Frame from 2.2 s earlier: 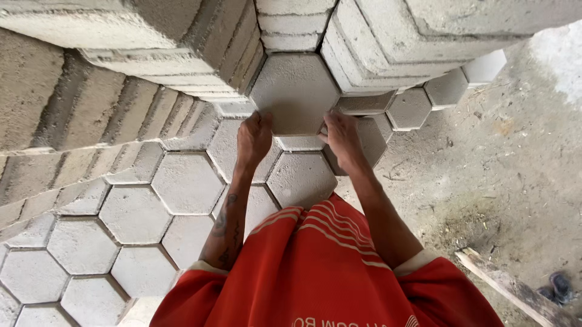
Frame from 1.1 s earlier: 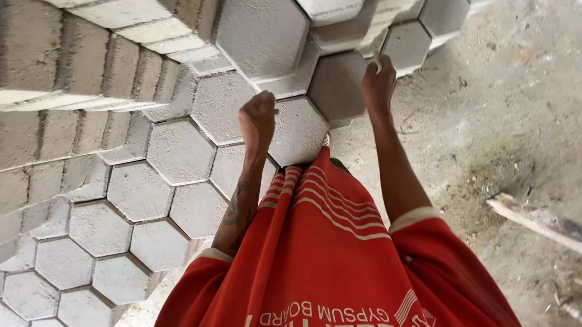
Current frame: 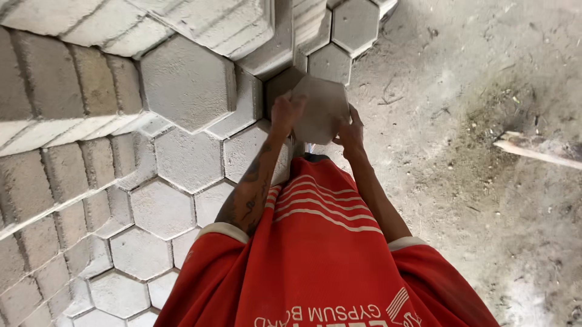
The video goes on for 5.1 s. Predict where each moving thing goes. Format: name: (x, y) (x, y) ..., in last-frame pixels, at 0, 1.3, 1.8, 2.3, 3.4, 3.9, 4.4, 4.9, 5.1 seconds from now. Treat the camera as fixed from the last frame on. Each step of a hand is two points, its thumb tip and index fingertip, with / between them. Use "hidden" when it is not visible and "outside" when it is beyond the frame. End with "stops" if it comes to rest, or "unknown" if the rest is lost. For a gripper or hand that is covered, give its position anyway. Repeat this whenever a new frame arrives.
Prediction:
gray hexagonal concrete paver: (318, 109) (177, 105) (171, 84) (167, 77) (188, 101) stops
gray hexagonal concrete paver: (280, 86) (280, 86) (280, 86) (280, 86) (280, 86) (280, 86) (286, 101) (304, 112) (304, 111)
left hand: (306, 100)/(290, 99) (123, 129)/(121, 121) (139, 138)/(149, 132) (125, 123)/(134, 115) (242, 195)/(244, 180) (283, 186)/(286, 176) (308, 152)/(309, 144) (313, 135)/(305, 138) (316, 135)/(308, 134)
right hand: (339, 116)/(346, 104) (175, 110)/(189, 74) (192, 91)/(200, 76) (204, 85)/(213, 68) (316, 173)/(314, 158) (321, 97)/(324, 85) (293, 83)/(303, 82) (321, 97)/(322, 79) (304, 93)/(291, 71)

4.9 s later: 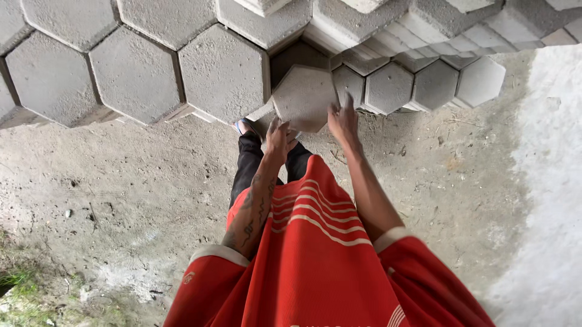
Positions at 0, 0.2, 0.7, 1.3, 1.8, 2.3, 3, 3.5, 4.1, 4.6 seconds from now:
gray hexagonal concrete paver: (305, 97) (305, 97) (313, 104) (309, 106) outside outside outside outside outside outside
left hand: (288, 121)/(279, 115) (290, 124)/(284, 115) (300, 121)/(278, 104) (265, 131)/(250, 80) outside (196, 4)/outside outside outside (202, 58)/(203, 34) (286, 131)/(290, 123)
right hand: (330, 106)/(345, 95) (322, 85)/(335, 59) (330, 99)/(340, 89) (355, 135)/(373, 114) (245, 5)/outside (209, 21)/outside outside outside (282, 78)/(286, 54) (339, 131)/(339, 121)

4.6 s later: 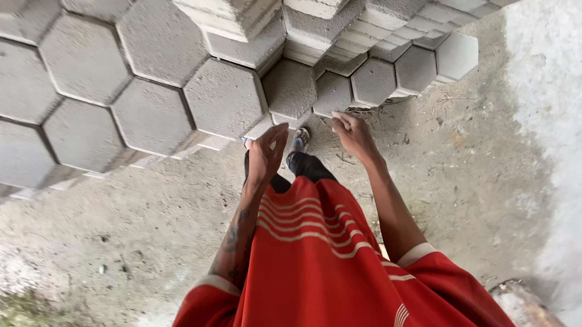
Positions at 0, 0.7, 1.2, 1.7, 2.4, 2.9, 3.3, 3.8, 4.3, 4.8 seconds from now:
gray hexagonal concrete paver: (290, 87) (287, 89) (296, 101) (297, 105) (282, 133) outside outside outside outside outside
left hand: (287, 132)/(289, 125) (285, 136)/(285, 132) (289, 125)/(276, 121) (284, 116)/(273, 115) (249, 150)/(235, 127) outside (179, 45)/outside outside outside outside
right hand: (332, 122)/(331, 115) (299, 78)/(307, 83) (314, 93)/(323, 78) (309, 95)/(315, 90) (318, 149)/(336, 119) (231, 17)/outside (201, 53)/outside outside outside (219, 21)/outside

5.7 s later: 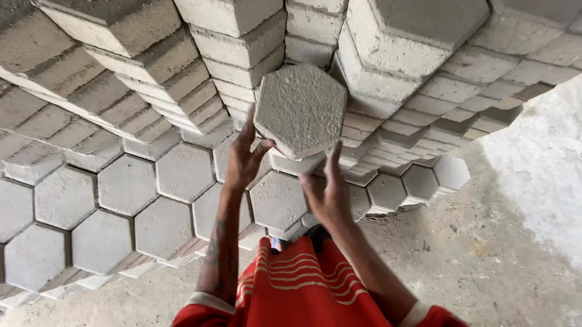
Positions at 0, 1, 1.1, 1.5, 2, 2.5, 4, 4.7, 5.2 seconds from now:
gray hexagonal concrete paver: (299, 110) (298, 82) (299, 80) (299, 84) (294, 113) stops
gray hexagonal concrete paver: (317, 193) (317, 193) (317, 193) (317, 193) (317, 193) (317, 193) (325, 207) (332, 216) (343, 243)
left hand: (278, 141)/(253, 105) (281, 120)/(254, 89) (281, 119)/(256, 86) (282, 127)/(258, 92) (282, 199)/(282, 186) (329, 236)/(329, 238) (327, 225)/(314, 224) (326, 230)/(312, 223) (327, 259)/(311, 249)
right hand: (302, 176)/(339, 143) (300, 122)/(328, 104) (300, 122)/(326, 104) (303, 127)/(328, 106) (345, 194)/(338, 185) (358, 223)/(357, 220) (329, 196)/(329, 186) (340, 210)/(345, 202) (365, 243)/(366, 225)

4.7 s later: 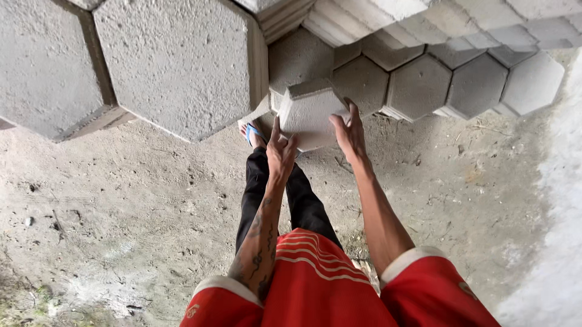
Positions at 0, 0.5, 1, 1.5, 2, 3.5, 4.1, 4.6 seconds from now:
gray hexagonal concrete paver: (314, 116) (303, 217) hidden hidden hidden hidden hidden hidden
left hand: (295, 138)/(277, 118) (257, 236)/(235, 196) unknown
right hand: (329, 113)/(345, 99) (349, 250)/(369, 194) unknown

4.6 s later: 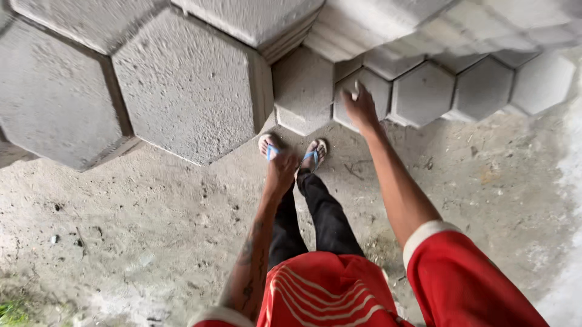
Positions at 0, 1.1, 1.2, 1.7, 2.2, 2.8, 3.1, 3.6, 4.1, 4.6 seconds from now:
gray hexagonal concrete paver: (303, 84) (295, 114) (296, 113) (309, 119) (330, 180) hidden hidden hidden hidden hidden
left hand: (296, 156)/(299, 157) (286, 131)/(282, 141) (288, 116)/(285, 130) (289, 130)/(279, 125) (288, 193)/(281, 172) unknown
right hand: (339, 87)/(355, 81) (311, 108)/(327, 100) (308, 106)/(325, 100) (322, 107)/(334, 97) (382, 192)/(377, 165) unknown

